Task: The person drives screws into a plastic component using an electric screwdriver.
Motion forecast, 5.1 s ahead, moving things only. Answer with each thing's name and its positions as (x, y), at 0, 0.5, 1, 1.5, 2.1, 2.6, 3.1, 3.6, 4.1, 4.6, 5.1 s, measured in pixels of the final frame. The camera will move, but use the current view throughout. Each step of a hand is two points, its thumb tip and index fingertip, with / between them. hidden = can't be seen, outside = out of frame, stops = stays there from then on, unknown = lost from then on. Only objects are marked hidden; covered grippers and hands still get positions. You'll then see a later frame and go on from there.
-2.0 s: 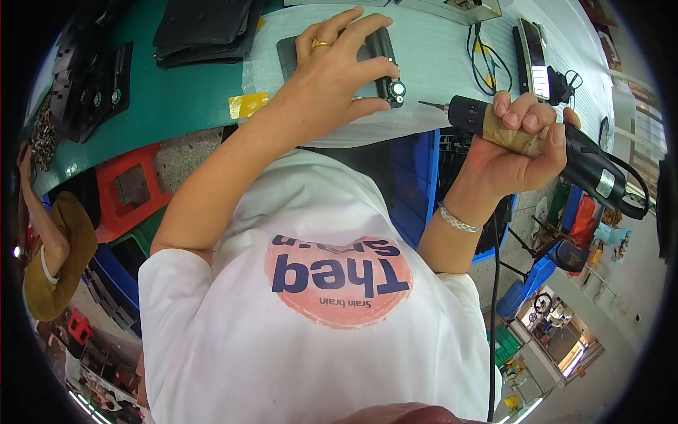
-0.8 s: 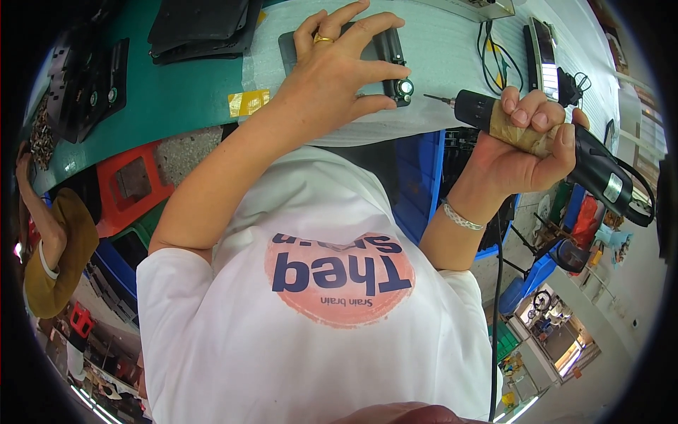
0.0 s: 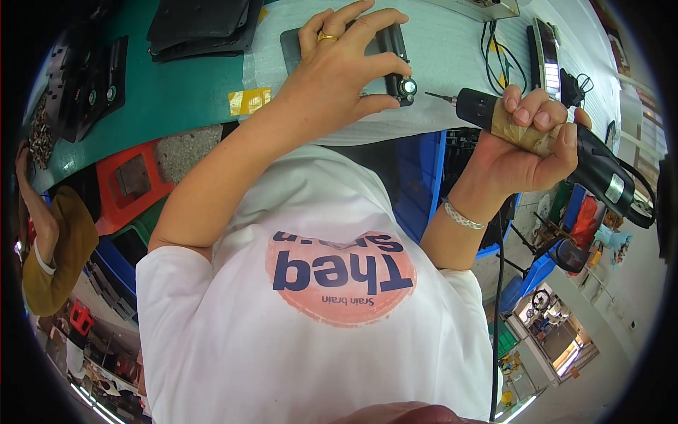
black electric screwdriver with taped grip: (548, 138) (548, 136) (547, 132) (547, 131) (546, 130) (544, 128) (544, 127) (545, 108) (542, 87) (524, 43) (539, 46)
left hand: (389, 101)/(406, 74) (387, 103)/(405, 75) (386, 103)/(404, 75) (391, 102)/(405, 75) (391, 104)/(401, 72) (389, 75)/(405, 63) (395, 84)/(406, 71) (386, 99)/(393, 72) unknown
right hand: (572, 137)/(580, 112) (571, 134)/(579, 109) (571, 129)/(584, 102) (569, 127)/(583, 103) (568, 126)/(580, 101) (566, 124)/(579, 99) (570, 128)/(576, 103) (561, 100)/(569, 65) (552, 68)/(558, 21) (570, 63)/(555, 3) (627, 110)/outside

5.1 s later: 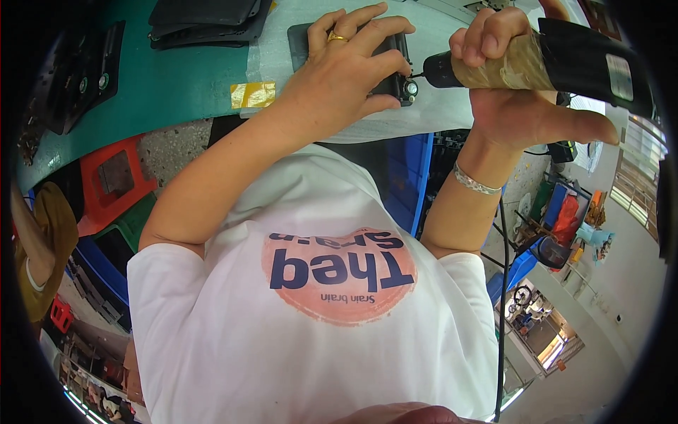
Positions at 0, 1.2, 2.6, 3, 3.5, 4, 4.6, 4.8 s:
black electric screwdriver with taped grip: (540, 61) (532, 40) (541, 73) (553, 107) (534, 95) stops
black plastic plate with metal fittings: (354, 64) (353, 63) (352, 63) (352, 67) (348, 78) (359, 91) stops
left hand: (394, 107)/(401, 72) (390, 107)/(395, 90) (394, 101)/(390, 89) (390, 75)/(405, 67) (391, 65)/(401, 60) (412, 76)/(419, 70) (397, 72)/(401, 69) (395, 73)/(400, 72)
right hand: (616, 123)/outside (621, 116)/(519, 31) (535, 30)/(538, 9) (574, 102)/(579, 68) (530, 71)/(536, 55) (530, 59)/(536, 46) (527, 61)/(535, 49) (522, 59)/(532, 49)

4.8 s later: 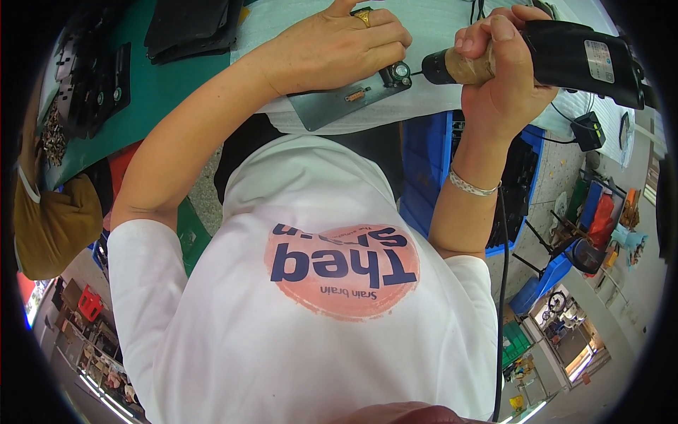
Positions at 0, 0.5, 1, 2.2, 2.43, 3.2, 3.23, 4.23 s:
black electric screwdriver with taped grip: (527, 57) (527, 50) (529, 48) (549, 101) (558, 107) (579, 73) (580, 75) hidden
black plastic plate with metal fittings: (342, 81) (342, 79) (345, 82) (340, 54) stops
left hand: (380, 57)/(386, 56) (381, 57)/(394, 53) (387, 63)/(396, 65) (331, 107)/(354, 82) (328, 106)/(349, 87) unknown
right hand: (498, 12)/(514, 3) (499, 9)/outside (506, 18)/(514, 1) (570, 91)/(568, 55) (596, 119)/(594, 67) unknown

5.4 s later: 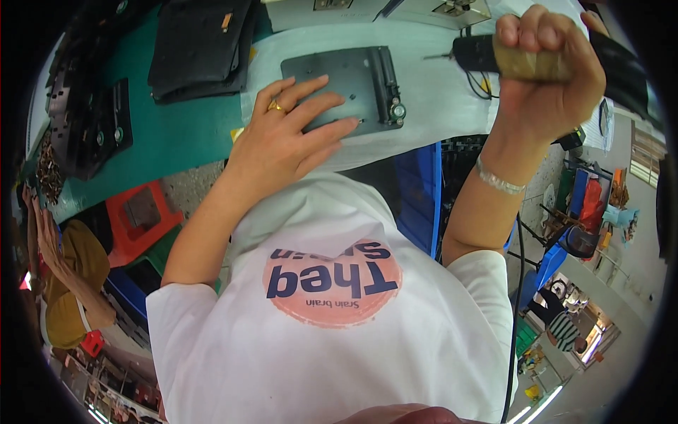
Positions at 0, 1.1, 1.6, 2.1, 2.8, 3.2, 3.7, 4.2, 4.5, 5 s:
black electric screwdriver with taped grip: (558, 64) (510, 104) (510, 108) (510, 110) (502, 115) (492, 109) (483, 98) (464, 80) (466, 108) (527, 89)
left hand: (332, 144)/(352, 125) (338, 132)/(347, 121) (348, 124)/(351, 114) (346, 120)/(348, 118) (348, 127)/(345, 125) (348, 126)/(346, 123) (350, 127)/(349, 122) (352, 125)/(354, 118) (351, 131)/(355, 126) (349, 135)/(355, 127)
right hand: (582, 44)/(579, 10) (522, 95)/(525, 42) (526, 103)/(535, 52) (524, 104)/(535, 57) (508, 106)/(517, 57) (496, 100)/(503, 52) (476, 113)/(493, 53) (417, 73)/(430, 44) (401, 104)/(445, 60) (515, 79)/(528, 25)

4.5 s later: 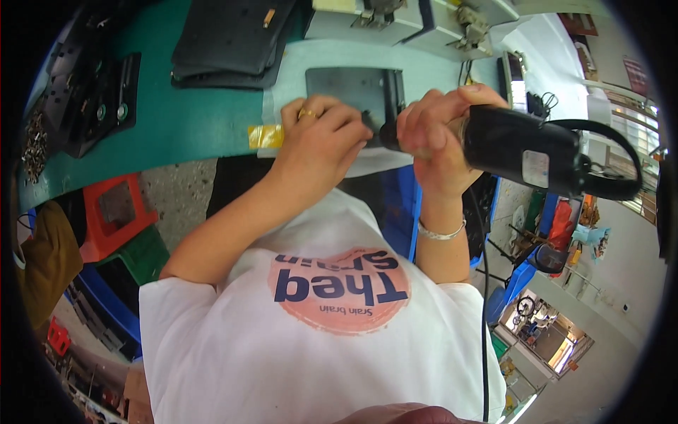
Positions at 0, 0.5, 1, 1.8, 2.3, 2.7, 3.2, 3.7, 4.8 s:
black electric screwdriver with taped grip: (479, 138) (525, 126) (567, 89) (564, 87) (563, 83) (555, 44) (536, 32) (557, 122) (474, 120)
left hand: (357, 144)/(362, 140) (355, 148)/(361, 141) (350, 151)/(357, 144) (348, 150)/(356, 142) (348, 149)/(357, 141) (349, 147)/(355, 142) (349, 141)/(354, 133) (340, 146)/(353, 105) (349, 145)/(374, 91)
right hand: (428, 128)/(465, 95) (518, 118)/(533, 74) (567, 62)/(585, 62) (554, 57)/(572, 56) (553, 54)/(570, 52) (537, 15)/(552, 11) (517, 8)/(529, 3) (568, 107)/(580, 73) (454, 105)/(474, 54)

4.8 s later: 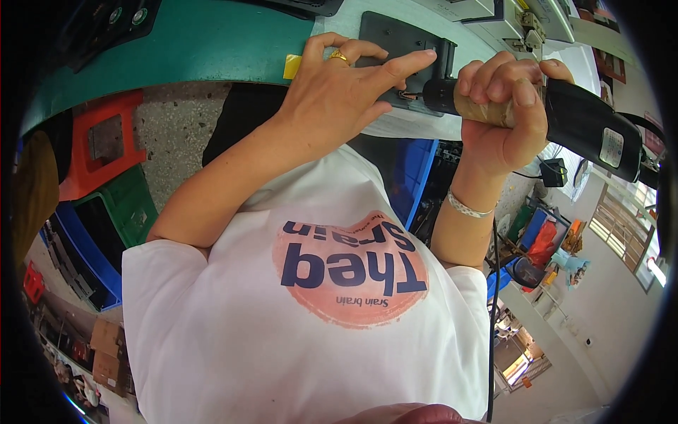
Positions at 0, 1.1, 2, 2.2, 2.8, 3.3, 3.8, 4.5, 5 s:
black electric screwdriver with taped grip: (535, 110) (525, 118) (536, 159) (534, 145) (535, 144) (532, 104) (523, 96) (549, 174) (532, 166)
black plastic plate with metal fittings: (405, 61) (407, 61) (400, 61) (400, 62) (400, 62) (399, 63) (402, 64) (396, 64) (381, 64)
left hand: (385, 104)/(433, 55) (385, 106)/(435, 49) (378, 99)/(400, 90) (375, 101)/(397, 93) (371, 102)/(397, 94) (376, 105)/(401, 87) (377, 100)/(401, 79) (366, 102)/(393, 81) (351, 106)/(375, 90)
right hand: (523, 91)/(547, 54) (493, 91)/(531, 79) (535, 134)/(562, 120) (531, 123)/(560, 110) (528, 127)/(560, 104) (516, 124)/(529, 85) (505, 59)/(527, 42) (560, 158)/(563, 149) (533, 146)/(550, 137)

